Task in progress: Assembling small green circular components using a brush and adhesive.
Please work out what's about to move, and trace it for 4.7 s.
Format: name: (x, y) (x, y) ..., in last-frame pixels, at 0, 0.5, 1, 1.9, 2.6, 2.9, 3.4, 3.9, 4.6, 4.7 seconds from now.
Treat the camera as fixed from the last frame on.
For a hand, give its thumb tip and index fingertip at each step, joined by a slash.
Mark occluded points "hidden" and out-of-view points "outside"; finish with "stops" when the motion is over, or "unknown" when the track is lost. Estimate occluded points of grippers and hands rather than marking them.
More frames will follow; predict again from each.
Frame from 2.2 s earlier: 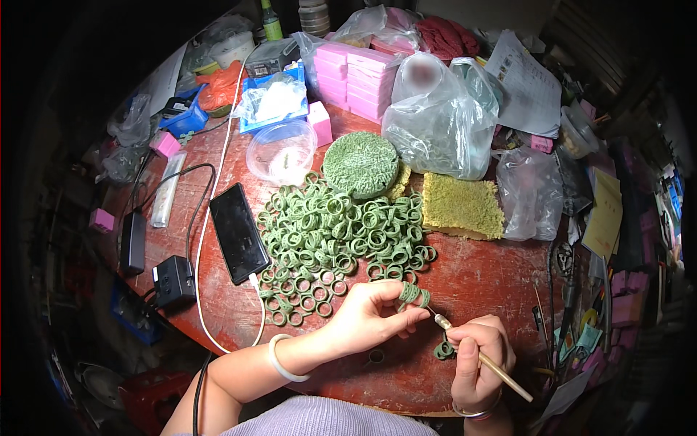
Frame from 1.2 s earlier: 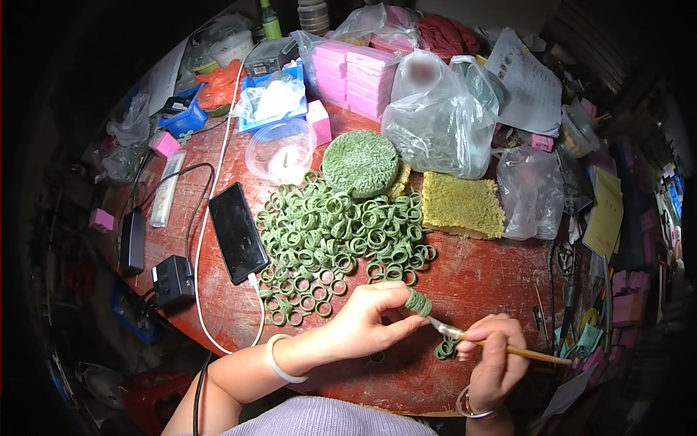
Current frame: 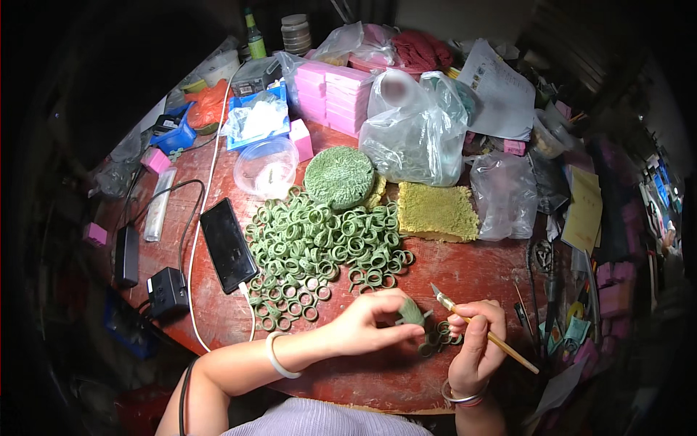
wooden-handled craft knife: (484, 330) (479, 340) (474, 344) (472, 352) (477, 349) (482, 351) (481, 346) (472, 347) (469, 349) (467, 352)
stack of green rings: (412, 314) (400, 300) (399, 305) (399, 307) (400, 313) (401, 312) (401, 309) (398, 298) stops
left hand: (415, 336)/(419, 324) (407, 321)/(411, 309) (408, 319)/(413, 311) (403, 318)/(412, 308) (401, 322)/(412, 314) (403, 322)/(413, 314) (405, 321)/(414, 313) (408, 318)/(411, 306) stops
right hand: (480, 316)/(462, 310) (465, 325)/(450, 324) (459, 329)/(449, 326) (452, 337)/(445, 329) (468, 334)/(452, 332) (478, 340)/(459, 334) (475, 332)/(459, 327) (456, 334)/(450, 327) (450, 333)/(446, 324) (447, 335)/(443, 326)

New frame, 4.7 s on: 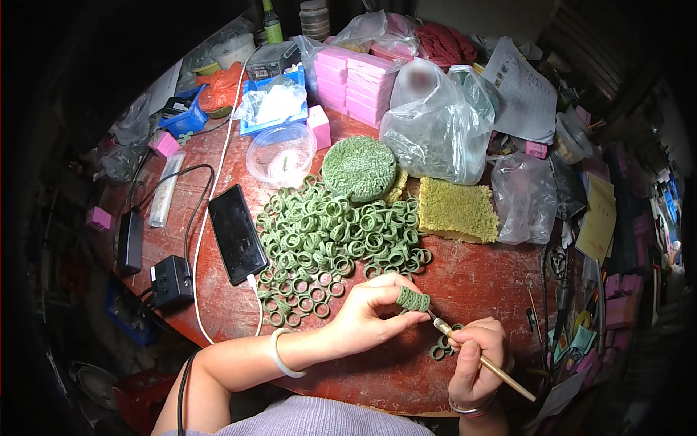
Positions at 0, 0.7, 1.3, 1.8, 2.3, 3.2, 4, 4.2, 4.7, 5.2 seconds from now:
wooden-handled craft knife: (481, 359) (492, 332) (493, 340) (493, 348) (498, 342) (502, 340) (508, 325) (508, 335) (499, 346) (505, 328)
stack of green rings: (413, 300) (427, 336) (414, 300) (415, 306) (416, 309) (417, 311) (420, 318) stops
left hand: (421, 320)/(424, 308) (421, 360)/(423, 346) (421, 321)/(428, 303) (421, 324)/(431, 311) (420, 326)/(432, 316) (420, 329)/(434, 320) (420, 335)/(434, 327) stops
right hand: (463, 340)/(460, 331) (480, 317)/(467, 310) (480, 327)/(467, 316) (474, 333)/(467, 324) (485, 335)/(472, 326) (491, 332)/(476, 325) (507, 312)/(486, 325) (498, 319)/(479, 329) (483, 330)/(471, 333) (499, 318)/(480, 327)

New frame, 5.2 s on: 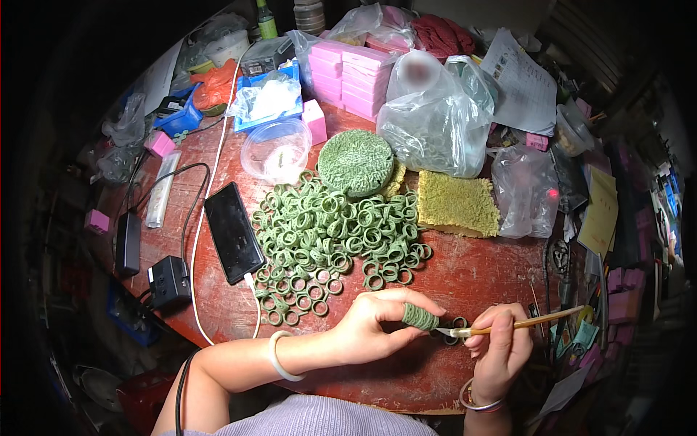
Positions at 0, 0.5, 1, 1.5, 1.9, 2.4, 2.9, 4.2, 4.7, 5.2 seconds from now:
wooden-handled craft knife: (507, 326) (497, 346) (495, 350) (503, 342) (502, 345) (502, 347) (508, 329) (507, 333) (506, 336) (510, 329)
right hand: (501, 315)/(482, 324) (483, 333)/(476, 328) (474, 335)/(475, 327) (492, 333)/(483, 326) (487, 333)/(478, 329) (486, 338)/(479, 332) (506, 324)/(491, 323) (496, 327)/(483, 325) (495, 326)/(483, 324) (510, 319)/(495, 323)

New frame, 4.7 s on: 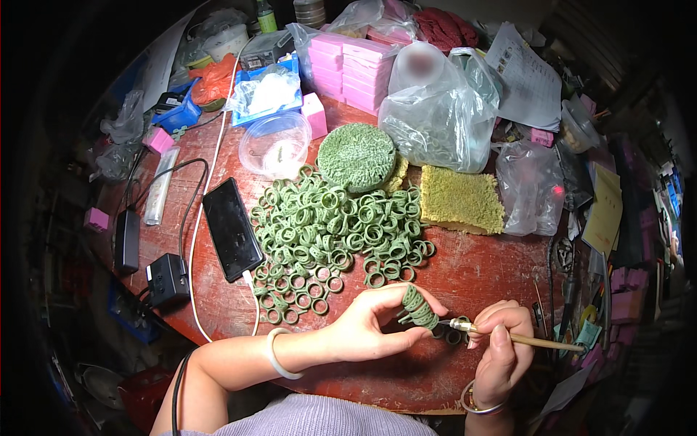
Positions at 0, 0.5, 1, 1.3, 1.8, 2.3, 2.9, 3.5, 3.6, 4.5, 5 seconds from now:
wooden-handled craft knife: (510, 337) (514, 330) (505, 334) (503, 341) (502, 351) (500, 351) (507, 347) (506, 345) (506, 343) (504, 329) (504, 334)
left hand: (425, 333)/(441, 312) (424, 332)/(440, 310) (422, 328)/(426, 317) (419, 325)/(423, 315) (419, 324)/(422, 313) (426, 325)/(427, 313) (422, 327)/(431, 318) (425, 332)/(431, 319) (425, 332)/(431, 320) (424, 318)/(431, 305) (424, 317)/(430, 304)
right hand: (499, 327)/(486, 324) (514, 320)/(498, 323) (493, 322)/(483, 321) (478, 327)/(477, 325) (479, 336)/(476, 330) (482, 332)/(475, 327) (493, 329)/(478, 333) (490, 326)/(476, 332) (491, 324)/(476, 331) (484, 321)/(480, 310) (478, 327)/(477, 316)

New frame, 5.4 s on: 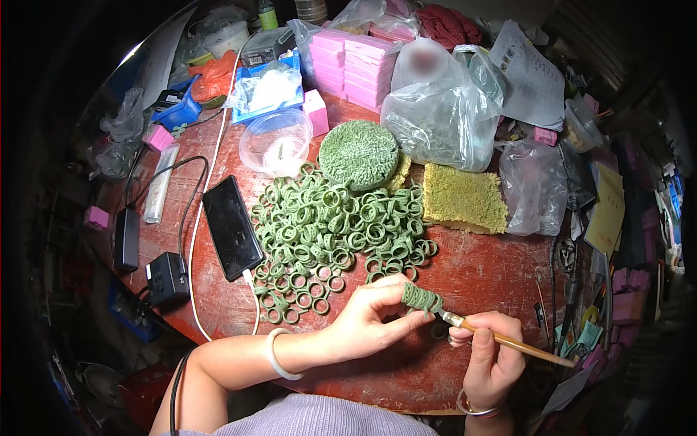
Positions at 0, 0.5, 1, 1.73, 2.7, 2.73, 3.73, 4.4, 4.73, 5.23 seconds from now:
wooden-handled craft knife: (504, 340) (507, 349) (501, 346) (509, 336) (489, 357) (490, 358) (494, 351) (480, 365) (474, 358) (482, 359)
right hand: (479, 328)/(474, 319) (491, 339)/(480, 328) (479, 333)/(474, 325) (498, 326)/(483, 322) (464, 343)/(464, 331) (464, 343)/(464, 330) (471, 338)/(468, 327) (460, 346)/(462, 328) (451, 346)/(448, 333) (459, 344)/(458, 330)

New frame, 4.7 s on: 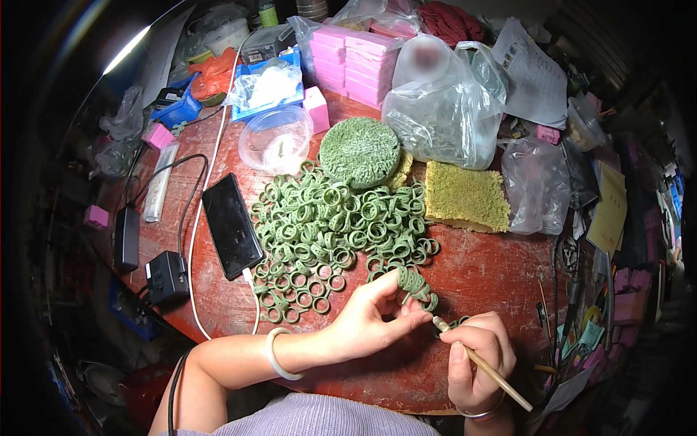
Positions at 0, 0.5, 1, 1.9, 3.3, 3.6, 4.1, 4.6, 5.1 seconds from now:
wooden-handled craft knife: (476, 359) (484, 360) (471, 362) (477, 360) (508, 325) (509, 322) (438, 342) (475, 329) (497, 329)
stack of green rings: (416, 287) (416, 289) (414, 287) (415, 290) (373, 232) hidden hidden hidden hidden
small green ring: (440, 331) (440, 331) (440, 331) (440, 331) (440, 331) (440, 331) (437, 330) (433, 329) (422, 298)
left hand: (427, 314)/(421, 300) (428, 316)/(422, 302) (423, 317)/(421, 300) (424, 314)/(422, 301) (395, 248)/(386, 237) (357, 215)/(345, 222) (354, 217)/(349, 200) (428, 337)/(442, 312) (425, 321)/(425, 308)
right hand: (453, 346)/(450, 333) (461, 344)/(460, 330) (453, 346)/(450, 332) (452, 347)/(451, 334) (504, 316)/(484, 322) (502, 312)/(483, 318) (427, 340)/(435, 331) (440, 330)/(457, 319) (491, 308)/(473, 295)

